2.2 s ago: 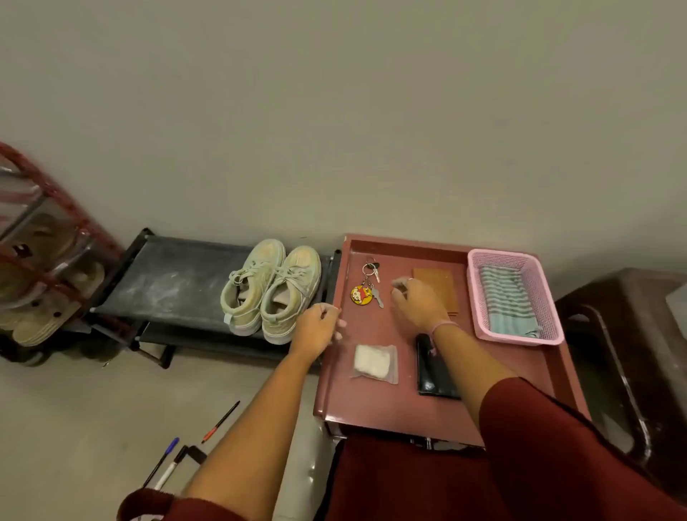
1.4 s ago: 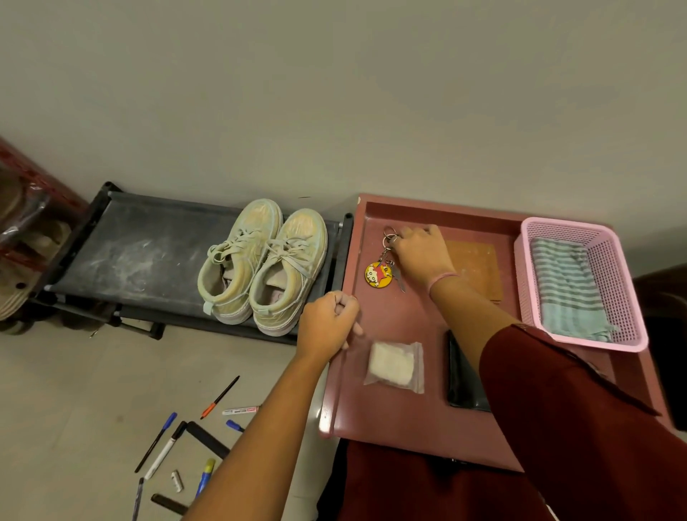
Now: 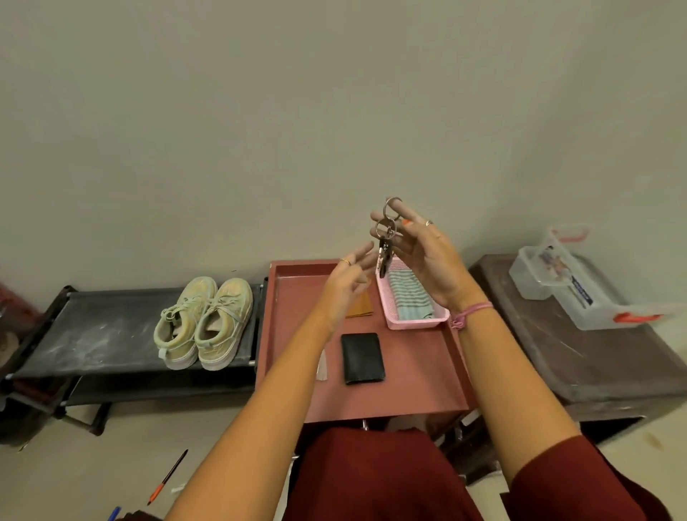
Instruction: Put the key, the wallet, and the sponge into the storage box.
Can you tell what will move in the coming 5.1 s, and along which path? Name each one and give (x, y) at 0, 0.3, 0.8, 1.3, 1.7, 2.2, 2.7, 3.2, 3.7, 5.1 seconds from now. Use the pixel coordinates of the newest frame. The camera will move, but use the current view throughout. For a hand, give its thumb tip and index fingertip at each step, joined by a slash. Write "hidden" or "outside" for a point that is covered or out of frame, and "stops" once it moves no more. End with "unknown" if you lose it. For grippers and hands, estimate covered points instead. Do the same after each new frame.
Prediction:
keys with yellow cartoon keychain: (385, 243) (451, 249) (564, 240) (567, 255) (547, 265) (527, 272) (528, 278) stops
brown wallet: (361, 305) (361, 305) (361, 305) (361, 305) (361, 305) (361, 305) (361, 305) (361, 305) (361, 305) (347, 295)
left hand: (370, 277)/(377, 246) (444, 273)/(460, 257) (525, 276)/(530, 266) (551, 291)/(535, 266) (537, 288)/(521, 273) (543, 290)/(521, 262) (539, 291)/(512, 254) (453, 287)/(443, 268) (341, 305)/(335, 291) (363, 362)/(348, 355)
right hand: (403, 224)/(387, 204) (459, 236)/(464, 201) (568, 230)/(576, 203) (567, 245)/(572, 229) (544, 254)/(544, 238) (531, 263)/(523, 257) (553, 254)/(540, 252) (522, 262)/(510, 254) (420, 292)/(413, 284) (342, 301)/(358, 301)

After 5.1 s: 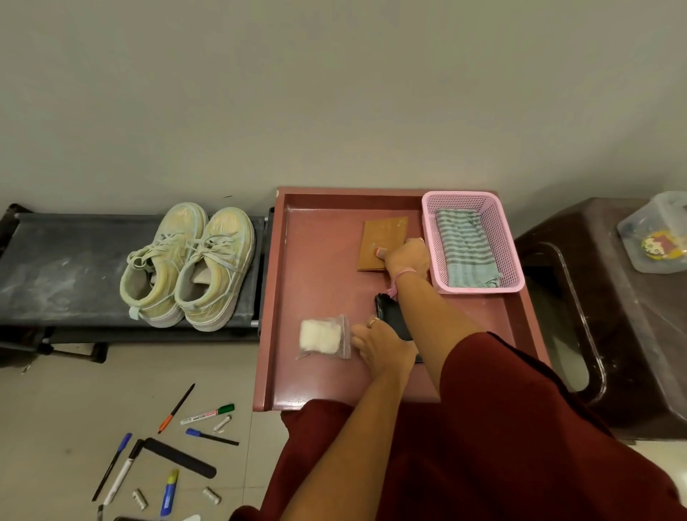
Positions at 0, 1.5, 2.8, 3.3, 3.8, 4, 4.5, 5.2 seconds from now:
black wallet: (393, 317) (523, 308) outside outside outside stops
brown wallet: (382, 242) (576, 322) outside hidden hidden hidden outside outside
left hand: (400, 339)/(380, 325) (487, 300)/(509, 299) outside outside outside outside (502, 339)/(496, 312) (309, 341)/(298, 341)
right hand: (375, 249)/(396, 249) (594, 335)/(575, 309) outside unknown

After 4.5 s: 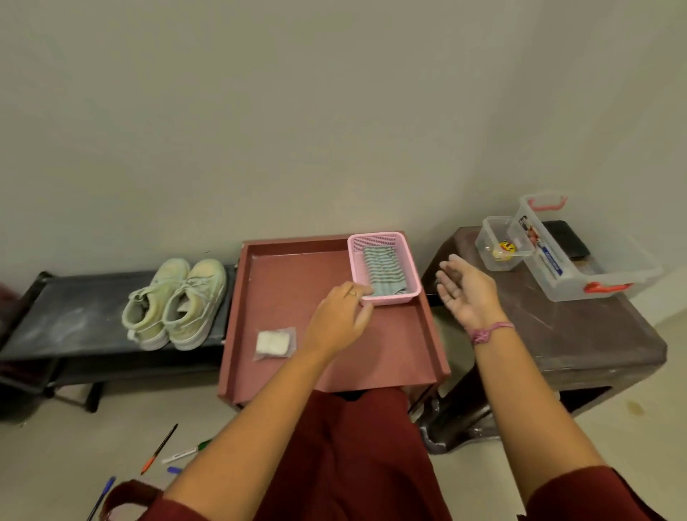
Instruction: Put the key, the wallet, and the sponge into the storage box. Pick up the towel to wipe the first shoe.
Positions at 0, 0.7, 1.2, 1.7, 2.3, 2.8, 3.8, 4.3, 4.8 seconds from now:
white sponge in plastic wrap: (275, 343) (277, 342) (284, 332) (338, 294) (502, 249) (600, 256) (585, 274) stops
left hand: (367, 305)/(370, 293) (263, 343)/(258, 348) (276, 331)/(277, 330) (333, 294)/(333, 288) (498, 242)/(499, 241) (575, 285)/(586, 254) (557, 280)/(564, 253) (417, 275)/(418, 266) (319, 316)/(320, 310)
right hand: (448, 261)/(446, 256) (294, 339)/(297, 341) (295, 327)/(296, 325) (360, 288)/(358, 284) (526, 249)/(523, 244) (615, 250)/(628, 256) (607, 231)/(613, 242) (497, 243)/(492, 240) (401, 278)/(398, 273)

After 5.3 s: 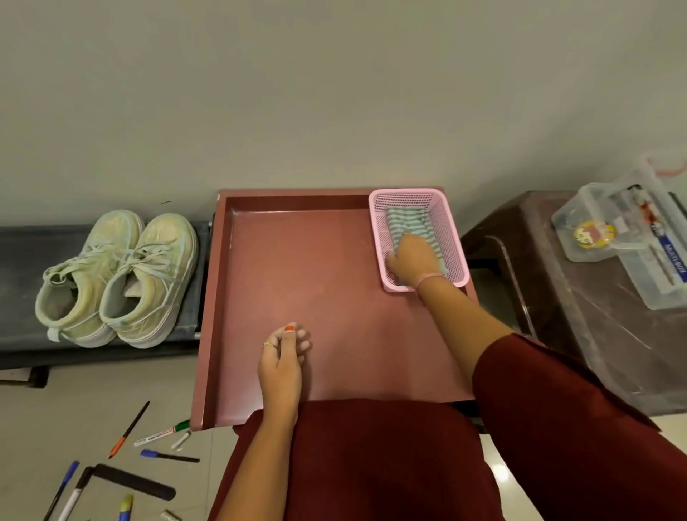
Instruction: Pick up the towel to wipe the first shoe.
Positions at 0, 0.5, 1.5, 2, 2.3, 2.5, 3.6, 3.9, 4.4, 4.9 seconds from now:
green striped towel: (412, 229) (422, 235) (324, 421) (286, 412) (299, 383) (311, 374) (335, 395) (364, 427) (436, 466) (378, 440)
pale green sneaker: (150, 279) (150, 279) (150, 279) (150, 279) (164, 275) (168, 275) (168, 272) (196, 271) (345, 372) (344, 395)
left hand: (287, 331)/(298, 326) (288, 331)/(302, 326) (296, 428)/(304, 390) (112, 363)/(118, 343) (103, 328)/(126, 303) (107, 327)/(127, 314) (110, 267)/(120, 269) (112, 280)/(132, 297) (322, 414)/(345, 437) (365, 392)/(369, 400)
right hand: (398, 249)/(404, 242) (425, 231)/(420, 225) (339, 423)/(305, 389) (284, 420)/(258, 408) (296, 389)/(270, 386) (303, 384)/(279, 381) (331, 413)/(296, 399) (375, 462)/(335, 388) (427, 506)/(398, 454) outside/(359, 454)

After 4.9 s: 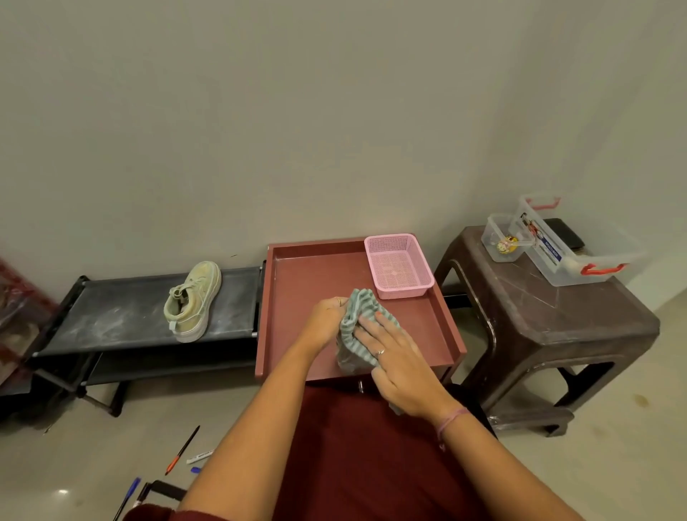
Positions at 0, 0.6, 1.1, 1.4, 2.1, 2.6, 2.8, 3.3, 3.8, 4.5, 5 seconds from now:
green striped towel: (363, 319) (354, 299) (361, 304) (373, 312) (378, 323) (358, 296) (366, 305) (364, 300) (357, 298) (338, 301) (339, 306)
pale green sneaker: (352, 349) (346, 331) (347, 338) (353, 328) (351, 327) (341, 337) (350, 323) (340, 338) (331, 335) (328, 341) (323, 328)
left hand: (356, 301)/(360, 313) (339, 299)/(344, 308) (343, 293)/(350, 305) (341, 293)/(345, 303) (337, 296)/(342, 303) (333, 293)/(341, 302) (338, 294)/(343, 298) (338, 292)/(345, 299) (330, 301)/(342, 303) (321, 301)/(333, 308) (305, 305)/(317, 310)
right hand: (377, 366)/(354, 325) (366, 327)/(347, 301) (376, 350)/(355, 314) (378, 335)/(365, 297) (380, 332)/(360, 288) (357, 341)/(345, 308) (374, 326)/(359, 283) (359, 348)/(352, 310) (340, 338)/(332, 295) (351, 347)/(326, 319) (360, 344)/(334, 304)

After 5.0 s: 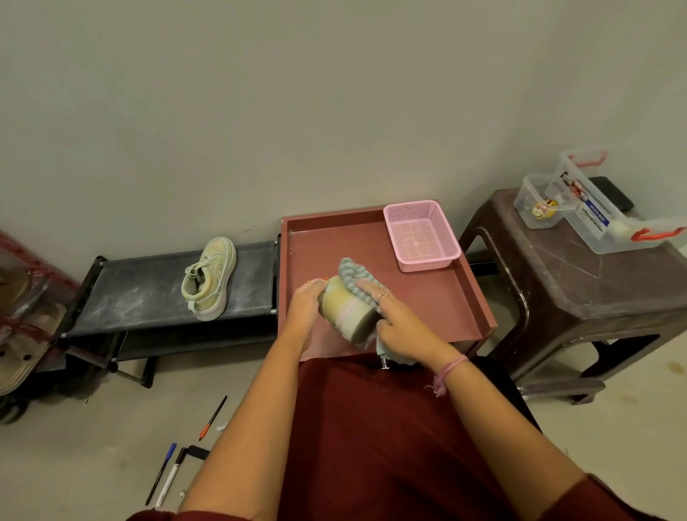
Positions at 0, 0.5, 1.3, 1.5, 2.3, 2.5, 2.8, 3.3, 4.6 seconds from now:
green striped towel: (363, 285) (358, 270) (345, 310) (334, 302) (353, 298) (345, 312) (361, 297) (373, 284) (404, 286)
pale green sneaker: (347, 308) (352, 301) (321, 324) (356, 318) (342, 322) (351, 318) (337, 319) (341, 316) (353, 314)
left hand: (326, 284)/(340, 289) (377, 323)/(341, 279) (344, 351)/(316, 306) (357, 349)/(325, 301) (360, 341)/(331, 312) (359, 345)/(326, 312) (357, 347)/(319, 311) (360, 346)/(321, 309) (368, 351)/(331, 310)
right hand: (387, 325)/(358, 283) (382, 316)/(352, 272) (364, 344)/(333, 302) (362, 343)/(329, 300) (370, 346)/(338, 308) (387, 348)/(353, 317) (376, 335)/(355, 295) (386, 325)/(367, 288) (413, 277)/(393, 260)

